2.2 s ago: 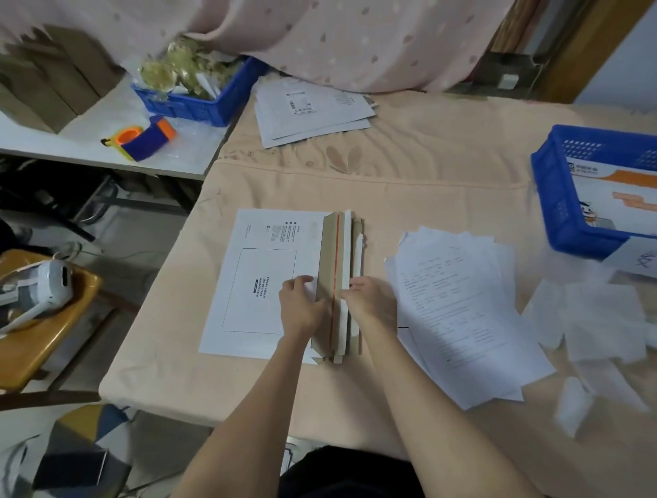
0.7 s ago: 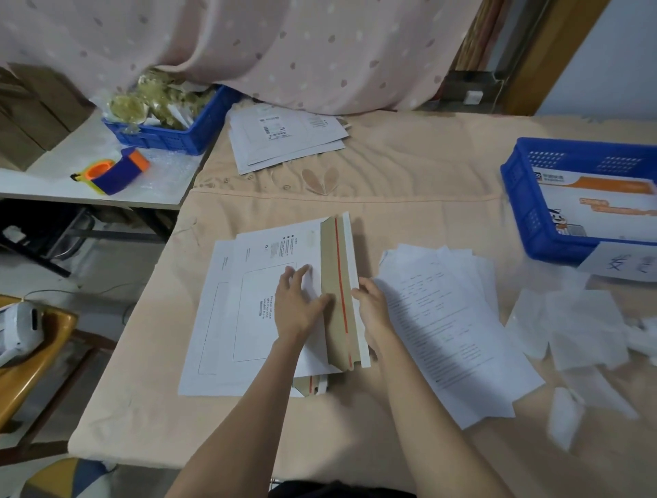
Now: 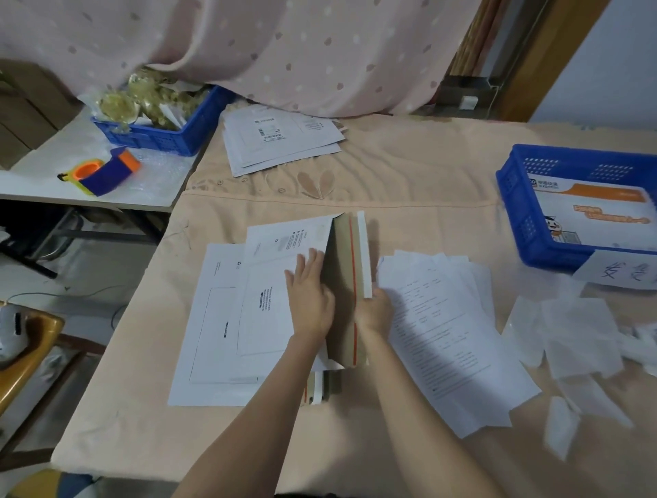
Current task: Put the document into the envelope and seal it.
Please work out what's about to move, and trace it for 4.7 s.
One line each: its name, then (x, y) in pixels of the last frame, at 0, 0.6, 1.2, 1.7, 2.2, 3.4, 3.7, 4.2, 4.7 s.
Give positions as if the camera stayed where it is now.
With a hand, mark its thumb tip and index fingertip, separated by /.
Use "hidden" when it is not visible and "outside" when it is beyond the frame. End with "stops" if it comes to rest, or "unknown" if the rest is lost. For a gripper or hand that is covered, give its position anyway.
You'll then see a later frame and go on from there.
white cardboard envelope: (303, 293) (314, 294) (319, 294) (354, 292) (380, 313) (353, 305) (354, 305) (357, 306) (367, 307)
printed document sheet: (446, 342) (446, 342) (446, 342) (446, 342) (461, 339) (475, 301) (448, 315) (434, 307) (419, 304)
left hand: (309, 289)/(319, 251) (330, 286)/(339, 255) (323, 288)/(336, 250) (362, 279)/(377, 249) (399, 301)/(411, 274) (377, 291)/(389, 265) (381, 293)/(394, 266) (381, 290)/(395, 260) (393, 299)/(406, 264)

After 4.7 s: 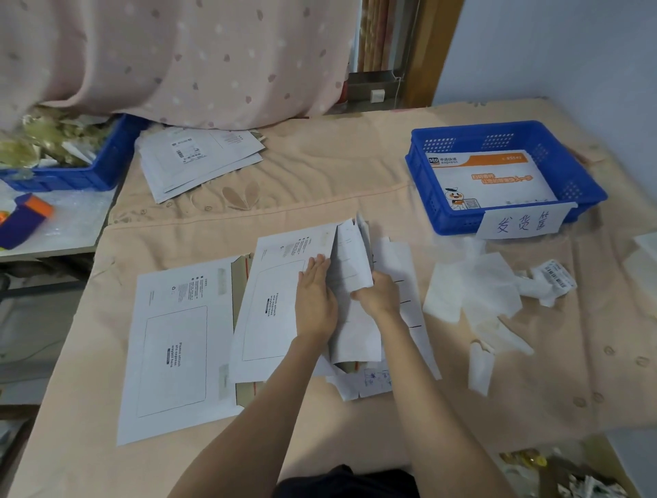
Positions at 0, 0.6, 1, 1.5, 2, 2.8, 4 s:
white cardboard envelope: (294, 303) (306, 295) (309, 293) (312, 292) (320, 290) (332, 280) (367, 289)
printed document sheet: (349, 290) (343, 269) (339, 267) hidden hidden hidden hidden
left hand: (316, 291)/(323, 257) (323, 286)/(330, 250) (328, 285)/(333, 250) (334, 273)/(333, 247) (339, 270)/(341, 253) (303, 219)/(292, 225) (292, 286)/(293, 280)
right hand: (350, 296)/(356, 285) (354, 286)/(350, 277) (344, 282)/(332, 288) (380, 261)/(379, 274) (384, 285)/(377, 273) (397, 241)/(409, 244) (336, 247)/(321, 222)

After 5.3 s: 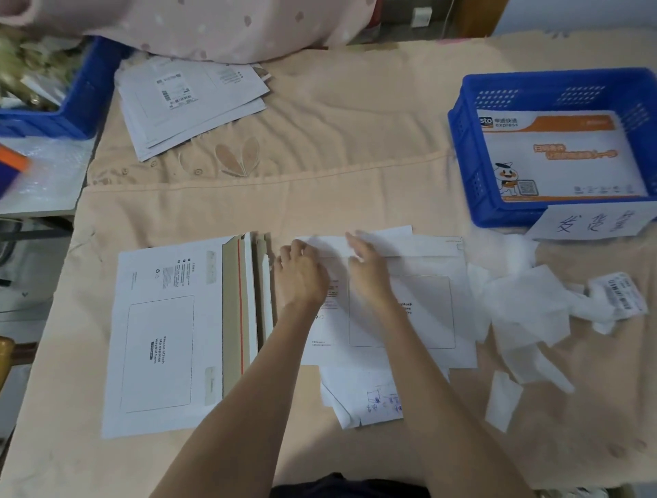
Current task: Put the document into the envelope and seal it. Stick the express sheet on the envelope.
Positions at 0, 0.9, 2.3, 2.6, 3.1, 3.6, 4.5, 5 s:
express shipping label: (617, 296) (617, 296) (625, 281) (601, 273) (558, 270) (557, 271) (553, 279) (537, 263)
left hand: (310, 262)/(310, 246) (419, 261)/(429, 249) (651, 299)/(628, 292) (592, 284)/(588, 284) (538, 265)/(538, 269) (557, 270)/(556, 267) (550, 272)/(549, 281) (542, 271)/(551, 279)
right hand: (356, 260)/(346, 235) (448, 265)/(445, 253) (634, 312)/(634, 305) (609, 298)/(635, 280) (550, 291)/(559, 286) (559, 284)/(557, 277) (558, 282)/(555, 279) (567, 282)/(552, 278)

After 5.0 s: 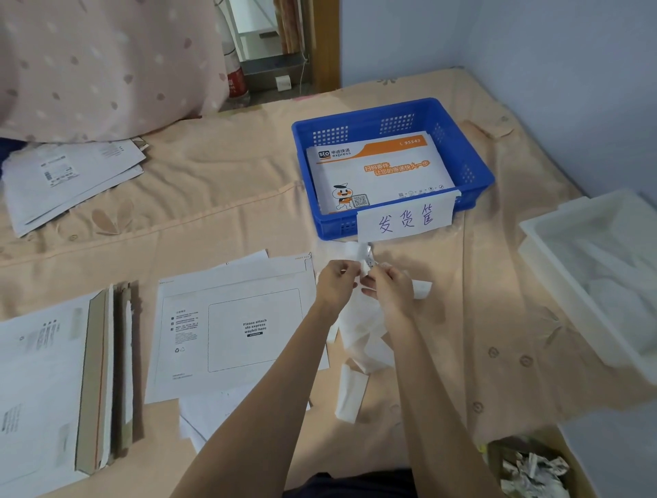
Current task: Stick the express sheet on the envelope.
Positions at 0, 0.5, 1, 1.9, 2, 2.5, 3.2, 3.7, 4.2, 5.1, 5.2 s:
express shipping label: (366, 261) (370, 264) (379, 258) (382, 266) (384, 266) (373, 263) (354, 271) (359, 271) (356, 263) (379, 262) (379, 259)
left hand: (353, 265)/(361, 270) (352, 270)/(364, 277) (360, 261)/(358, 271) (354, 269)/(357, 262) (354, 266)/(359, 265) (353, 270)/(357, 271) (342, 272)/(344, 273) (347, 276)/(348, 275) (345, 256)/(346, 260) stops
right hand: (374, 271)/(367, 271) (376, 273)/(370, 271) (372, 263)/(367, 264) (362, 258)/(359, 249) (361, 259)/(357, 249) (360, 260)/(359, 260) (359, 258)/(352, 270) (362, 265)/(358, 270) (361, 262)/(355, 265) (352, 262)/(347, 253) (351, 262)/(345, 252)

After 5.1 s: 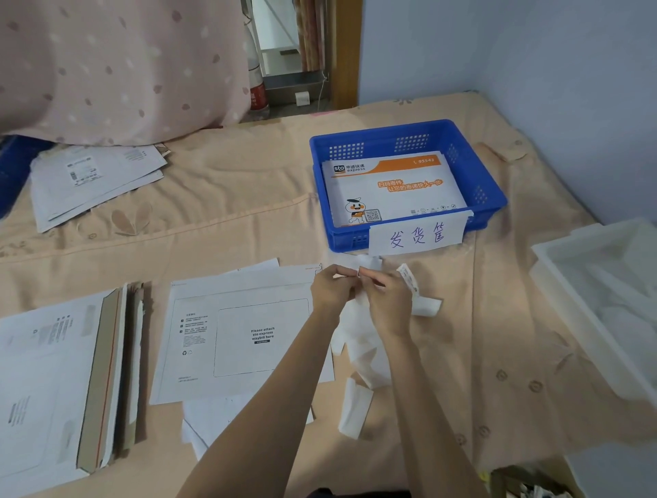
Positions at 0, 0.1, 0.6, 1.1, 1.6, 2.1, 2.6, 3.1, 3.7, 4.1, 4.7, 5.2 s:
express shipping label: (390, 277) (391, 274) (376, 272) (366, 283) (366, 279) (371, 267) (367, 276) (369, 268) (370, 275) (367, 273) (363, 270) (359, 261)
left hand: (354, 283)/(356, 278) (354, 280)/(357, 276) (353, 279)/(361, 275) (360, 274)/(366, 272) (348, 274)/(354, 270) (360, 254)/(367, 283) (357, 256)/(367, 272) (360, 254)/(369, 276) (358, 261)/(365, 278) (345, 261)/(352, 268) (359, 249)/(354, 265) (351, 250)/(353, 267)
right hand: (363, 275)/(359, 266) (363, 275)/(357, 265) (376, 274)/(364, 268) (372, 269)/(367, 278) (386, 262)/(368, 274) (373, 262)/(364, 282) (371, 258)/(362, 267) (381, 255)/(374, 253) (380, 263)/(374, 272) (381, 266)/(369, 272) (395, 246)/(376, 252) (373, 251)/(378, 257)

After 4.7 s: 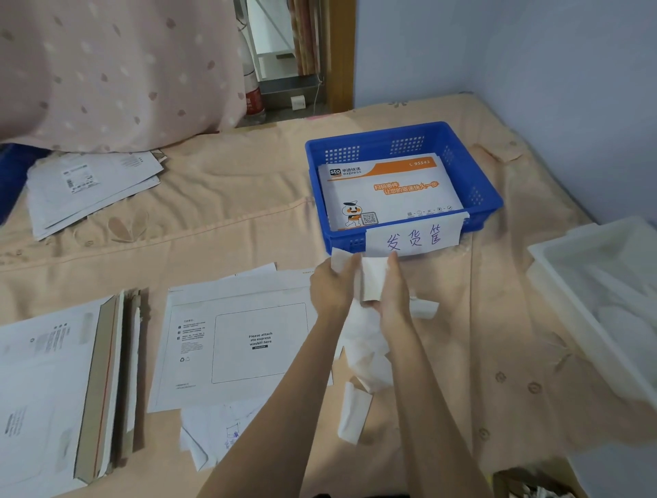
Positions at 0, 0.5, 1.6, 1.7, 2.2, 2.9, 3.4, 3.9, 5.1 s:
express shipping label: (359, 274) (356, 265) (348, 288) (347, 288) (335, 290) (321, 286) (293, 283) (359, 275) (350, 272)
white label backing paper: hidden hidden hidden hidden hidden (372, 292) (409, 291) (407, 269) (404, 306)
left hand: (355, 253)/(350, 269) (347, 254)/(349, 271) (333, 277)/(330, 282) (332, 279)/(327, 283) (317, 278)/(309, 284) (297, 277)/(294, 287) (280, 278)/(278, 285) (360, 288)/(347, 291) (344, 257)/(347, 271)
right hand: (390, 250)/(372, 255) (369, 254)/(374, 260) (367, 272)/(370, 287) (367, 274)/(370, 289) (368, 276)/(375, 291) (379, 275)/(386, 287) (424, 278)/(419, 284) (426, 248)/(410, 260) (334, 273)/(342, 276)

